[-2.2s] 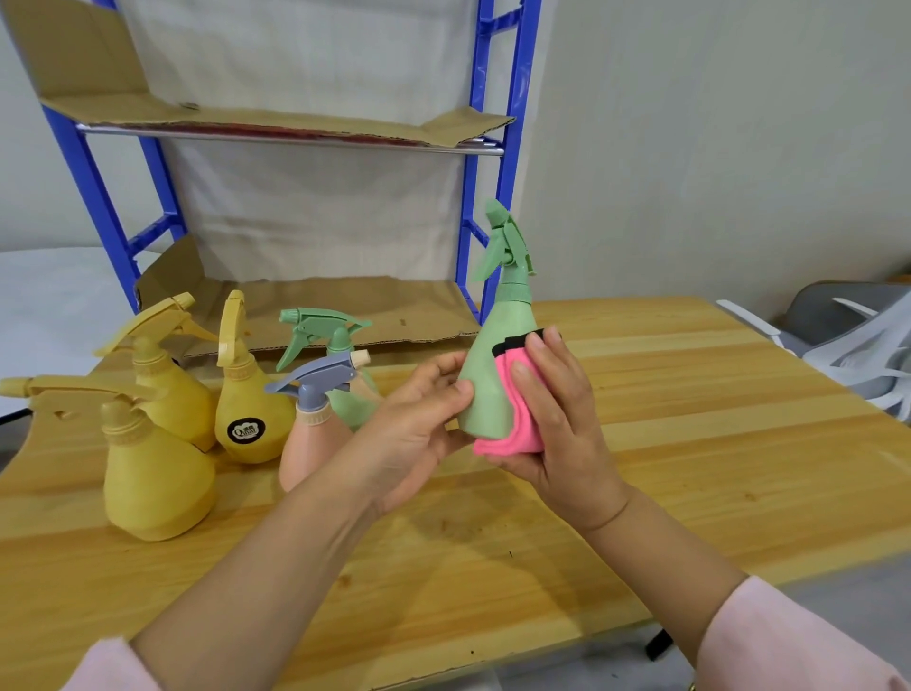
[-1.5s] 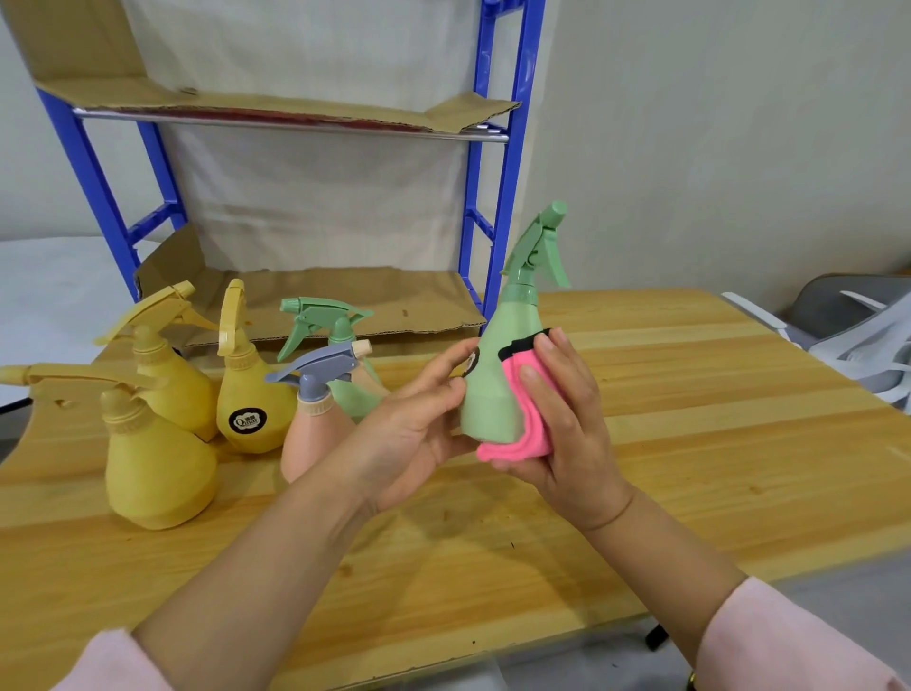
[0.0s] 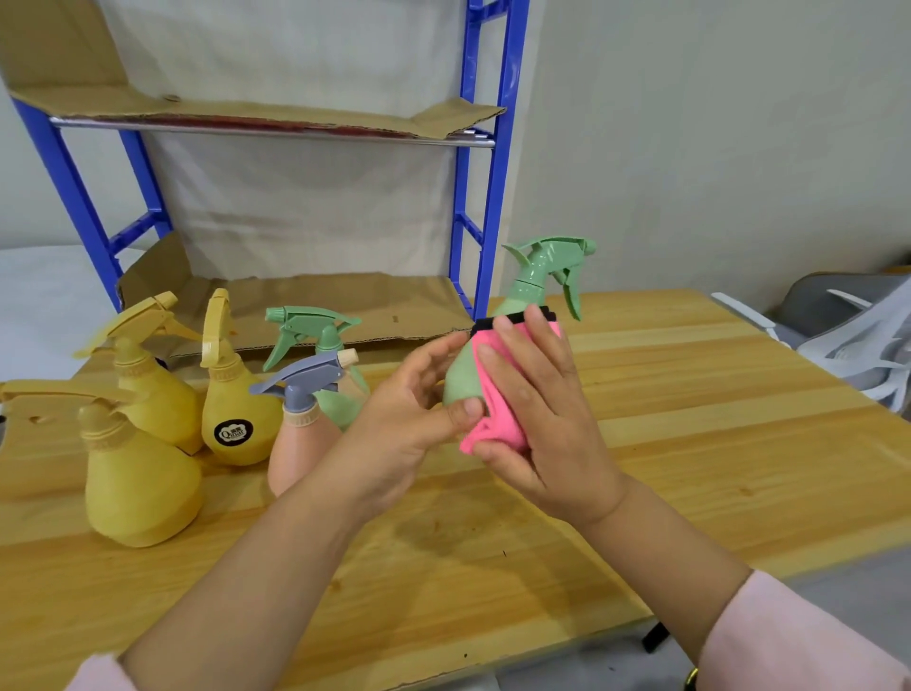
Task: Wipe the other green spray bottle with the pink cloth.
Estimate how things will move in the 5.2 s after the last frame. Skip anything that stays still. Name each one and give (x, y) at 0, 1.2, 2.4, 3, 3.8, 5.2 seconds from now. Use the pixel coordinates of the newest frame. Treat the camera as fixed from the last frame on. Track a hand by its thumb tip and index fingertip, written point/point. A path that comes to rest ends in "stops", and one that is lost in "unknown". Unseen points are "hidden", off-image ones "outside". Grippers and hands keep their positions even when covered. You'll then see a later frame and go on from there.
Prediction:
pink cloth with black trim: (497, 388) (512, 405) (510, 415) (591, 408) (518, 436) (550, 514)
green spray bottle: (510, 313) (494, 355) (495, 352) (479, 396) stops
left hand: (497, 414)/(477, 340) (464, 394)/(493, 360) (505, 423)/(489, 370) (491, 458)/(461, 387) (491, 460)/(494, 393) (526, 478)/(531, 462)
right hand: (468, 422)/(485, 333) (484, 448)/(508, 350) (490, 443)/(506, 386) (597, 419)/(611, 363) (527, 448)/(519, 434) (591, 473)/(585, 440)

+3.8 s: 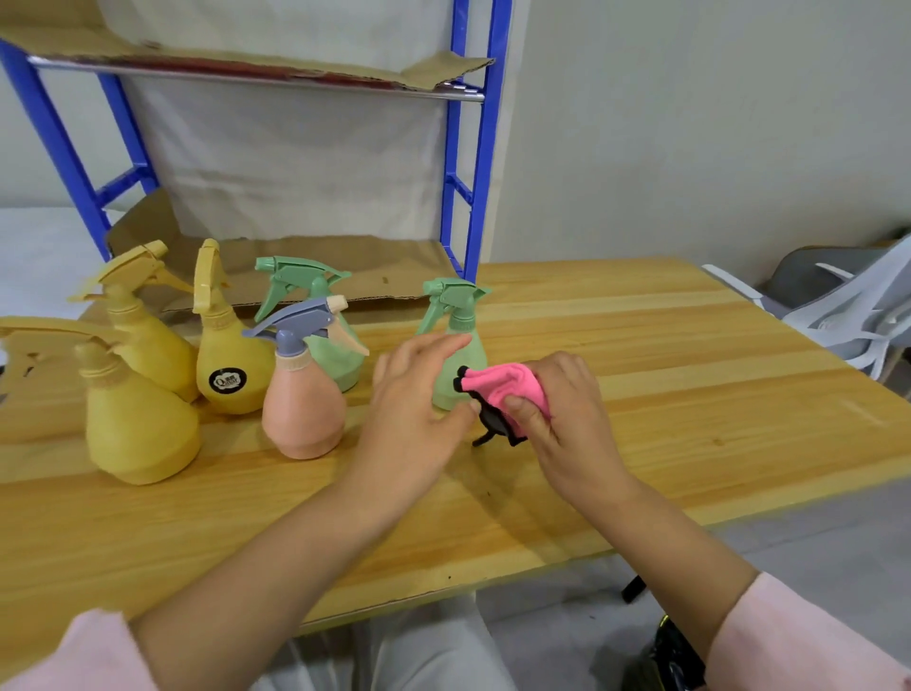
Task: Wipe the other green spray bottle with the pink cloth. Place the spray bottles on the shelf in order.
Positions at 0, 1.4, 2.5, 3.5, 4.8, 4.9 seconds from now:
pink cloth with black trim: (504, 393) (535, 469) (549, 462) stops
green spray bottle: (460, 348) (460, 348) (450, 352) (454, 258) (415, 234) (415, 236)
pink spray bottle with gray trigger: (302, 388) (302, 388) (315, 402) (368, 237) (347, 232) (346, 232)
left hand: (473, 400)/(476, 336) (507, 423)/(513, 408) (321, 342)/(317, 316) (382, 166)/(377, 159) (350, 163)/(353, 157) (356, 163)/(354, 160)
right hand: (506, 385)/(499, 375) (570, 421)/(565, 391) (436, 312)/(444, 273) (450, 190)/(466, 188) (420, 179)/(422, 169) (414, 181)/(418, 172)

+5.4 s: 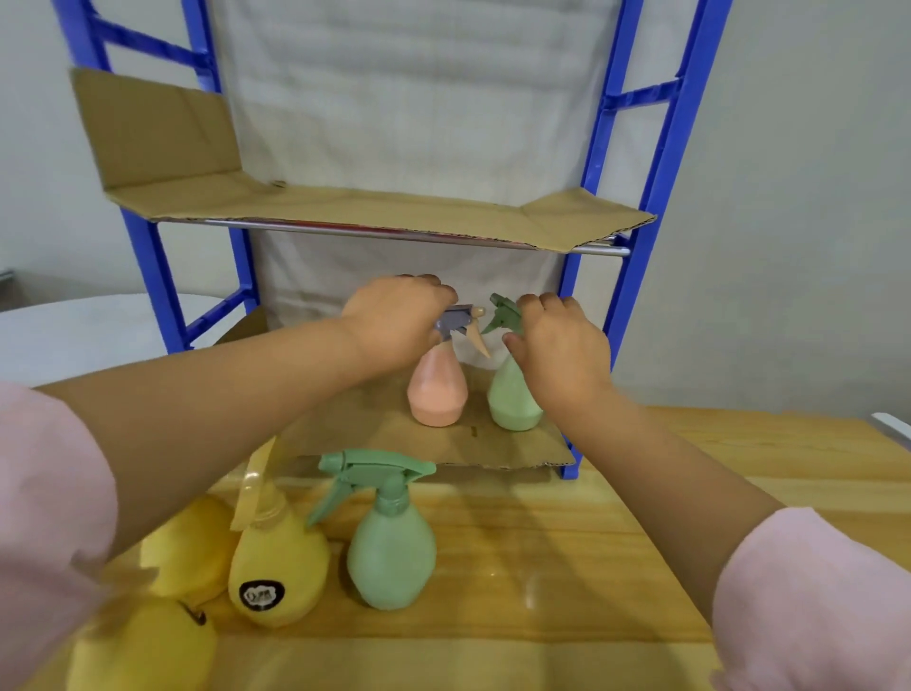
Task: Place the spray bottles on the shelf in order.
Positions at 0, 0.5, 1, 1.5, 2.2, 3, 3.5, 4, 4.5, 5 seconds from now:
green spray bottle: (390, 536) (390, 536) (391, 508) (348, 370) (317, 363) (307, 367) stops
pink spray bottle with gray trigger: (438, 373) (420, 373) stops
yellow spray bottle: (189, 541) (189, 541) (189, 541) (189, 541) (189, 541) (176, 512) (199, 454) (110, 154) (221, 86) (250, 128)
yellow spray bottle: (275, 550) (275, 550) (275, 550) (275, 550) (275, 550) (265, 547) (297, 482) (348, 174) (352, 87) (340, 129)
left hand: (439, 321)/(437, 309) (295, 410)/(321, 383) (214, 421)/(290, 402) (211, 395)/(252, 366) (209, 388)/(241, 363) (168, 479)/(142, 479) (159, 403)/(128, 406) outside outside (226, 27)/(232, 12)
right hand: (510, 327)/(527, 306) (396, 460)/(416, 427) (370, 465)/(387, 452) (340, 327)/(358, 319) (315, 330)/(328, 308) (178, 468)/(269, 447) (281, 412)/(301, 421) outside outside (318, 10)/(332, 18)

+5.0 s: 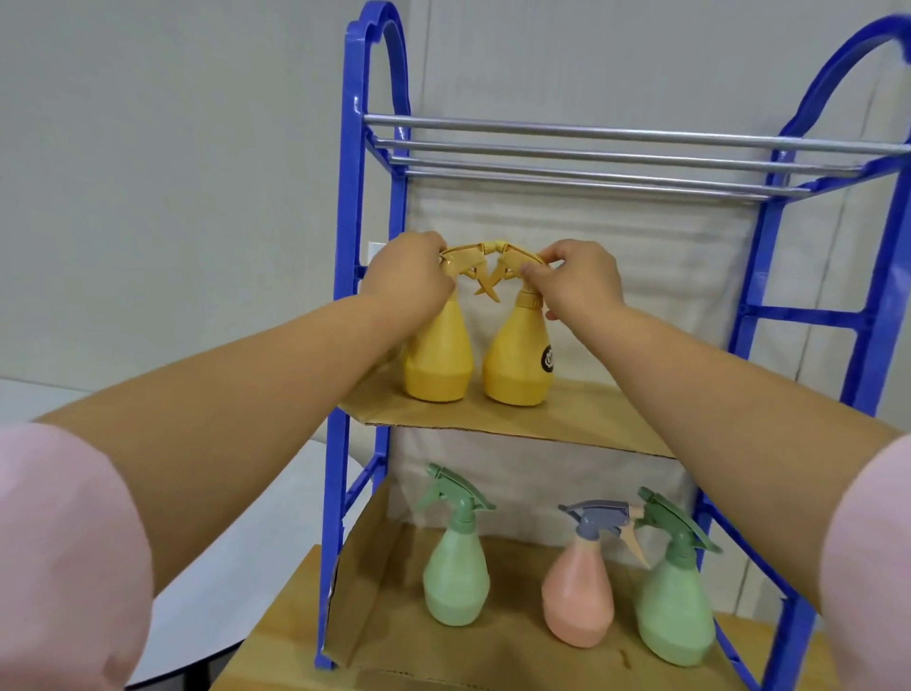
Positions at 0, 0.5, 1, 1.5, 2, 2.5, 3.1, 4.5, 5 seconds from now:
yellow spray bottle: (438, 336) (438, 334) (439, 336) (439, 336) (439, 336) (439, 336) (439, 336) (447, 336) (457, 336)
yellow spray bottle: outside outside outside outside outside (684, 391) (687, 360) (694, 348) (694, 348)
left hand: (446, 272)/(447, 260) (428, 288)/(436, 243) (390, 555)/(416, 486) outside outside/(478, 663) (569, 488)/(553, 393) (548, 458)/(565, 420) (458, 353)/(432, 330) (479, 366)/(443, 324)
right hand: (519, 261)/(527, 264) (530, 292)/(549, 264) (478, 513)/(482, 489) outside outside (721, 292)/(723, 303) (689, 288)/(704, 300) (524, 333)/(557, 323) (505, 367)/(533, 343)

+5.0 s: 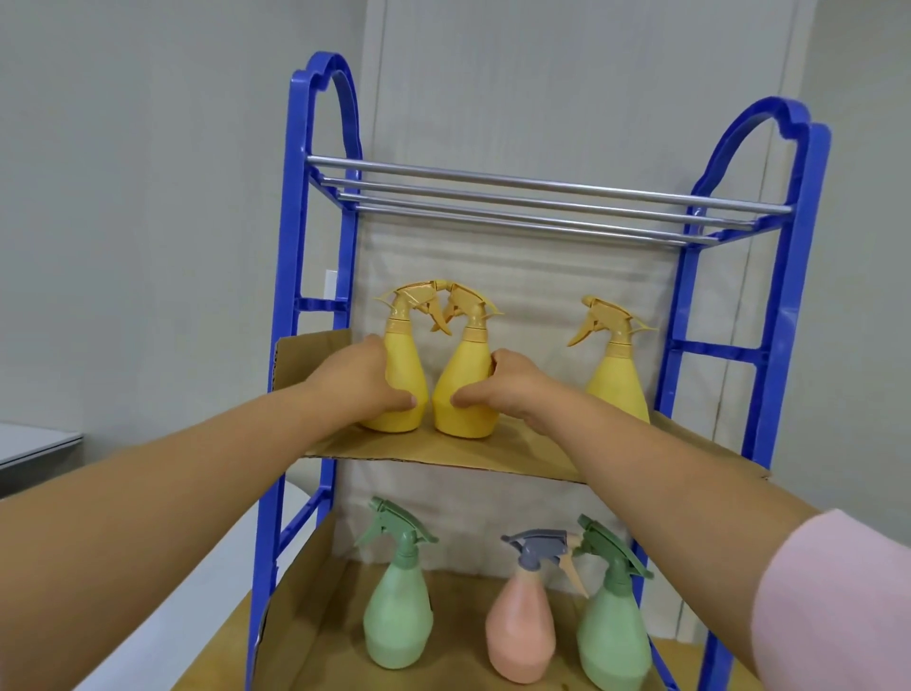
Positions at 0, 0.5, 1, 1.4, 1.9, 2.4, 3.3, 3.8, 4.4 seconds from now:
yellow spray bottle: (467, 373) (500, 378) (494, 379) (489, 381) (496, 379) stops
left hand: (419, 398)/(386, 355) (416, 405)/(381, 353) (423, 397)/(385, 357) (422, 402)/(378, 353) (416, 399)/(385, 354) (409, 379)/(402, 324) (467, 395)/(486, 367) (591, 397)/(580, 380) (657, 416)/(598, 375)
right hand: (445, 398)/(473, 375) (477, 402)/(509, 377) (476, 402)/(512, 359) (480, 409)/(512, 364) (480, 417)/(515, 382) (472, 414)/(520, 376) (479, 405)/(524, 370) (647, 305)/(642, 293) (660, 297)/(628, 288)

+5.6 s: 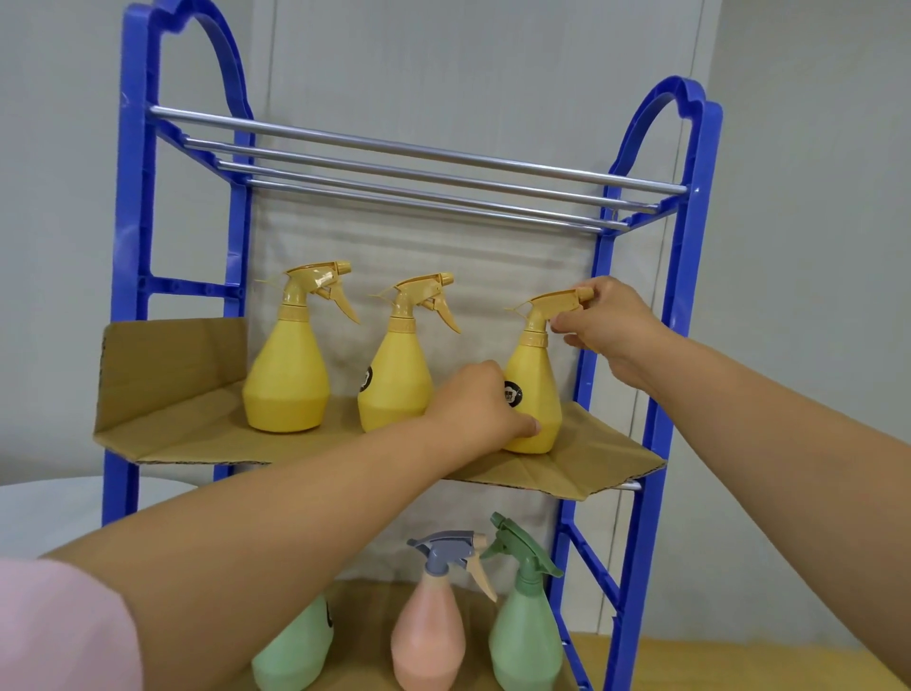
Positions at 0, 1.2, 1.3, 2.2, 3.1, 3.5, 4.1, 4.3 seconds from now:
green spray bottle: (298, 638) (298, 638) (298, 638) (298, 638) (290, 615) (300, 618) (298, 622) (288, 624)
left hand: (541, 422)/(502, 391) (528, 436)/(497, 389) (521, 430)/(494, 386) outside/(238, 665) (295, 635)/(274, 579) (313, 671)/(279, 595) (279, 680)/(283, 588) (299, 681)/(270, 601)
right hand: (548, 324)/(562, 294) (545, 345)/(580, 314) (554, 349)/(589, 314) (413, 673)/(390, 648) (319, 562)/(306, 524) (335, 556)/(313, 536) (309, 537)/(310, 513) (298, 541)/(328, 517)

